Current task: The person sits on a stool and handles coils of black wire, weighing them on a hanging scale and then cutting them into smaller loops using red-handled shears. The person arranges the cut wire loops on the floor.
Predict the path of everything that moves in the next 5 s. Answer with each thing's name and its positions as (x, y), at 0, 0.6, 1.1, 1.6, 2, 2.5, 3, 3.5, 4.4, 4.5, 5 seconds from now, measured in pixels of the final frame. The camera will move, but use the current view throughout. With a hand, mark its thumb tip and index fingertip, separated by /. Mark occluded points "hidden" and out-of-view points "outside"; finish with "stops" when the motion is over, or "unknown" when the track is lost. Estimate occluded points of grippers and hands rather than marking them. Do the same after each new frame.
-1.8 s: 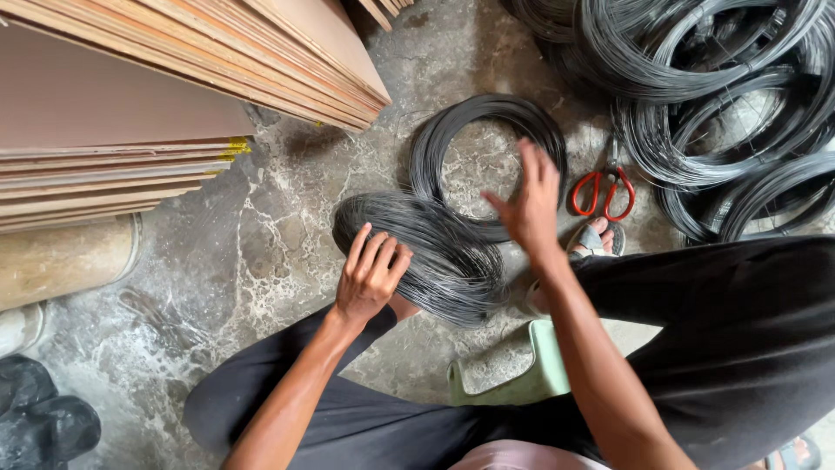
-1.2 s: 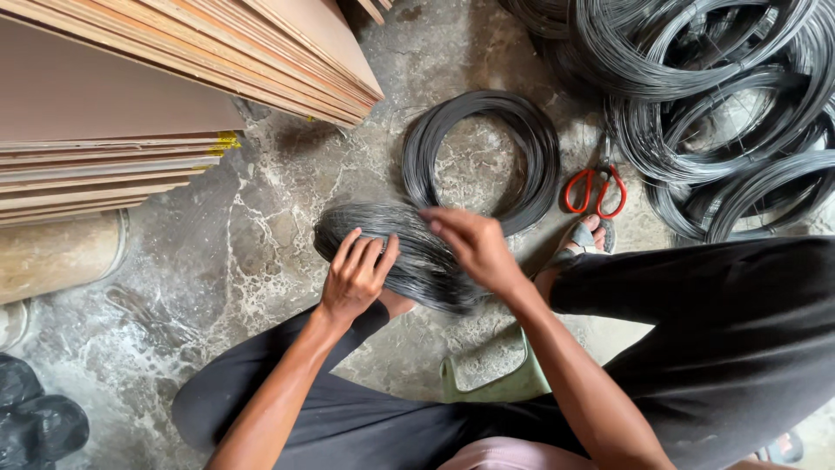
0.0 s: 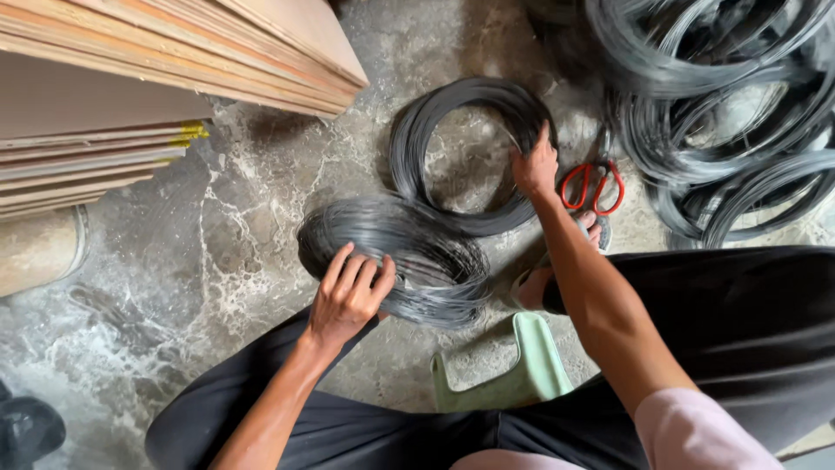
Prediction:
loose coil of shiny dark wire: (394, 260) (396, 276) (399, 298) (389, 294) (394, 299) (404, 289) (401, 280) (401, 289) (401, 271) (398, 268) (404, 274)
left hand: (382, 265)/(386, 262) (388, 276)/(390, 267) (380, 289)/(379, 281) (375, 293)/(379, 287) (384, 295)/(384, 277) (394, 281)/(392, 273) (395, 280)/(398, 275) (390, 290)/(400, 279) (392, 270)/(394, 264) (392, 271)/(398, 262) (394, 278)/(394, 270)
right hand: (513, 150)/(546, 121) (443, 223)/(441, 226) (422, 288)/(423, 288) (476, 178)/(487, 161) (409, 291)/(393, 278) (432, 280)/(426, 256) (494, 166)/(494, 160) (412, 307)/(394, 282) (454, 210)/(446, 203) (428, 241)/(418, 234) (475, 196)/(510, 145)

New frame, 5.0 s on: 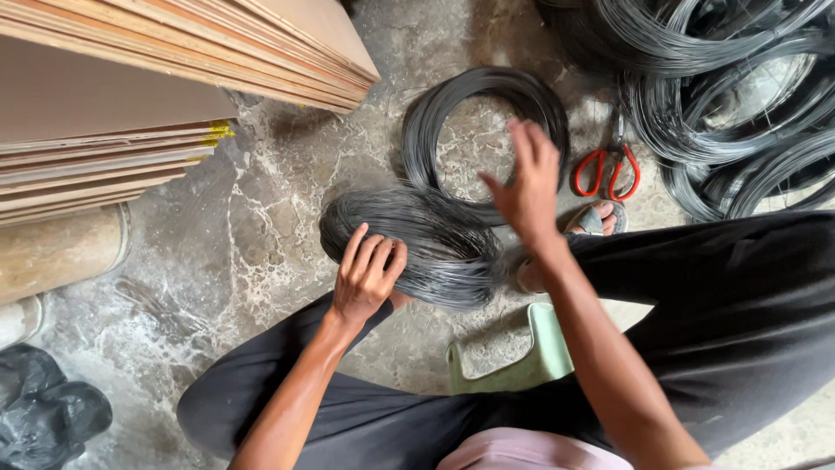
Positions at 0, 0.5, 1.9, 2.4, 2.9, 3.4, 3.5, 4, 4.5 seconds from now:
left hand: (400, 249)/(400, 242) (397, 244)/(403, 237) (399, 236)/(405, 234) (386, 247)/(404, 224) (401, 253)/(404, 251) (401, 248)/(403, 247) (402, 247)/(402, 245) (402, 252)/(405, 248) (393, 254)/(409, 236)
right hand: (481, 174)/(511, 120) (461, 185)/(455, 178) (508, 133)/(513, 131) (415, 252)/(402, 247) (490, 146)/(530, 108) (524, 134)/(543, 111) (528, 133)/(539, 122) (490, 155)/(498, 160) (412, 275)/(402, 265)

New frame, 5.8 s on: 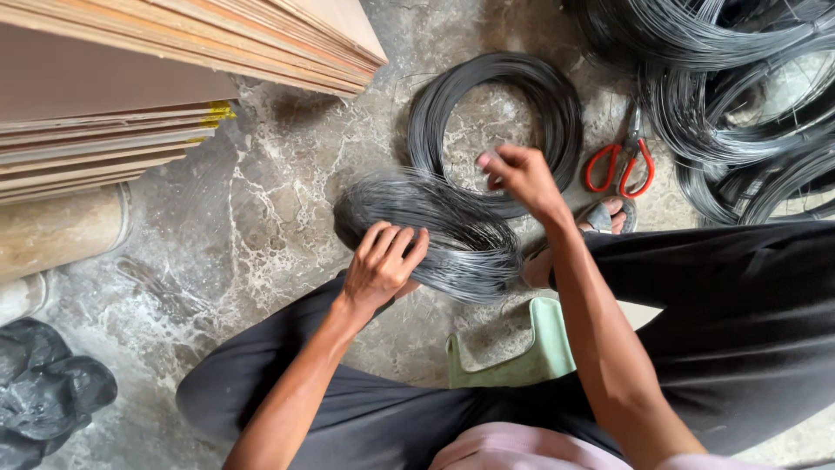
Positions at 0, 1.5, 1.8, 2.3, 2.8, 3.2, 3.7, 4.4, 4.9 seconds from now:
loose coil of shiny dark wire: (427, 235) (418, 259) (415, 251) (412, 239) (423, 257) (425, 247) (426, 255) (421, 262) (427, 246)
left hand: (412, 237)/(423, 233) (396, 269)/(405, 261) (391, 261)/(405, 252) (413, 243)/(403, 235) (425, 264)/(400, 265) (429, 252)/(405, 255) (428, 258)/(411, 258) (420, 266)/(410, 270) (407, 260)/(434, 241)
right hand: (480, 159)/(483, 164) (556, 138)/(580, 129) (520, 141)/(531, 141) (430, 268)/(420, 265) (540, 134)/(538, 133) (437, 267)/(426, 259) (474, 193)/(480, 162) (534, 144)/(563, 136) (411, 321)/(415, 274)

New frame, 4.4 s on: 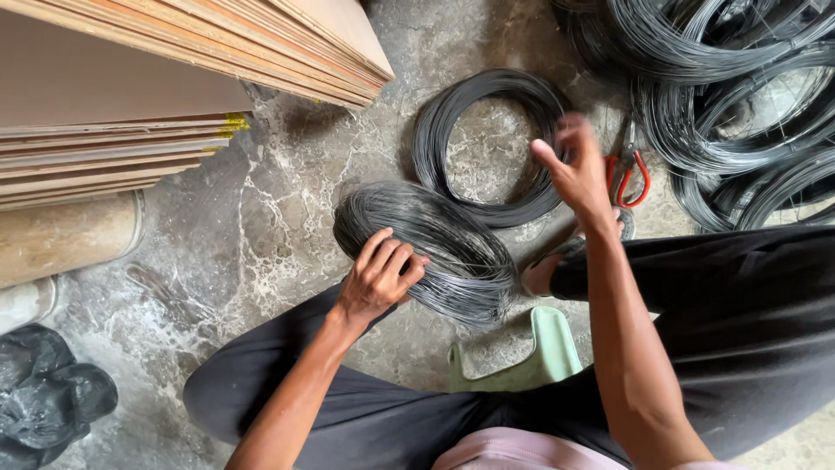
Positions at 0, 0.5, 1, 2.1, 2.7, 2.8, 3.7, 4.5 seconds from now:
loose coil of shiny dark wire: (424, 252) (430, 237) (428, 249) (423, 251) (426, 247) (427, 248) (428, 269) (407, 273)
left hand: (423, 255)/(414, 260) (411, 250)/(437, 232) (425, 250)/(422, 244) (420, 251)/(406, 246) (410, 251)/(416, 245) (410, 253)/(416, 246) (409, 266)/(414, 258) (401, 276)/(401, 259)
right hand: (531, 144)/(559, 138) (414, 307)/(418, 265) (520, 151)/(513, 140) (489, 201)/(475, 187) (511, 156)/(572, 103) (491, 174)/(506, 156) (482, 208)/(491, 177) (414, 332)/(414, 276)

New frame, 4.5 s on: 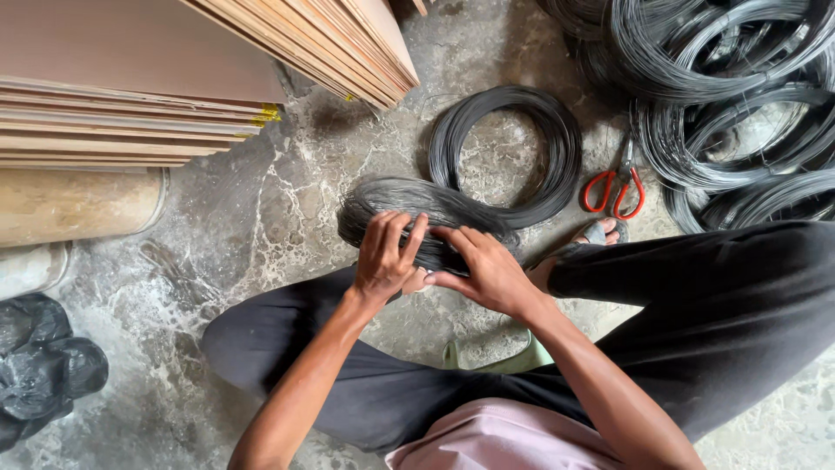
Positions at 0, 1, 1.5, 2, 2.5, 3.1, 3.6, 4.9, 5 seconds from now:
loose coil of shiny dark wire: (427, 228) (347, 286) (201, 265) (181, 247) (115, 255) hidden outside outside outside
left hand: (421, 230)/(423, 215) (193, 160)/(211, 153) outside outside outside unknown
right hand: (428, 280)/(431, 233) (299, 250)/(279, 136) unknown

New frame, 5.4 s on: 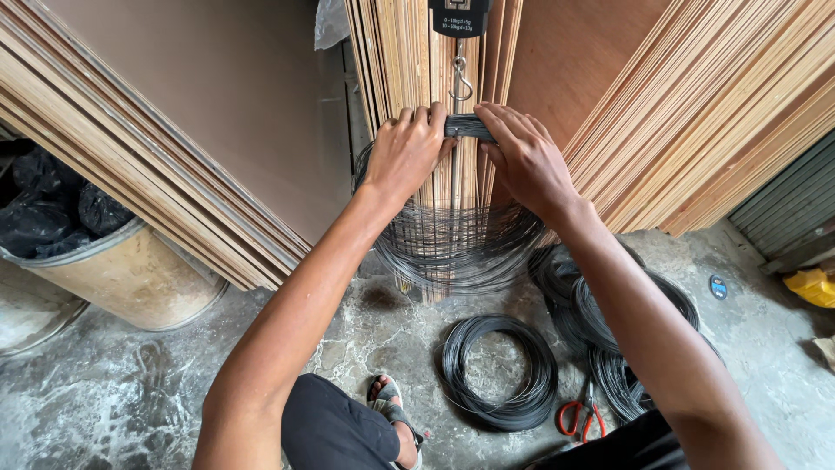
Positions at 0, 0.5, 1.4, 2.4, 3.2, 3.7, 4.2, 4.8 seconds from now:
loose coil of shiny dark wire: (453, 202) (448, 182) (441, 184) (443, 186) (449, 196) (460, 199) (467, 332) (466, 332)
black hanging scale with metal hook: (459, 20) (459, 20) (459, 20) (459, 20) (457, 53) (456, 70) hidden hidden
left hand: (450, 133)/(438, 111) (444, 159)/(435, 105) (461, 149)/(444, 97) (425, 133)/(429, 103) (404, 131)/(440, 116) (414, 143)/(437, 115) (467, 292)/(470, 290) (463, 326)/(454, 319)
right hand: (482, 145)/(479, 106) (497, 149)/(497, 111) (494, 139)/(497, 98) (468, 88)/(470, 78) unknown

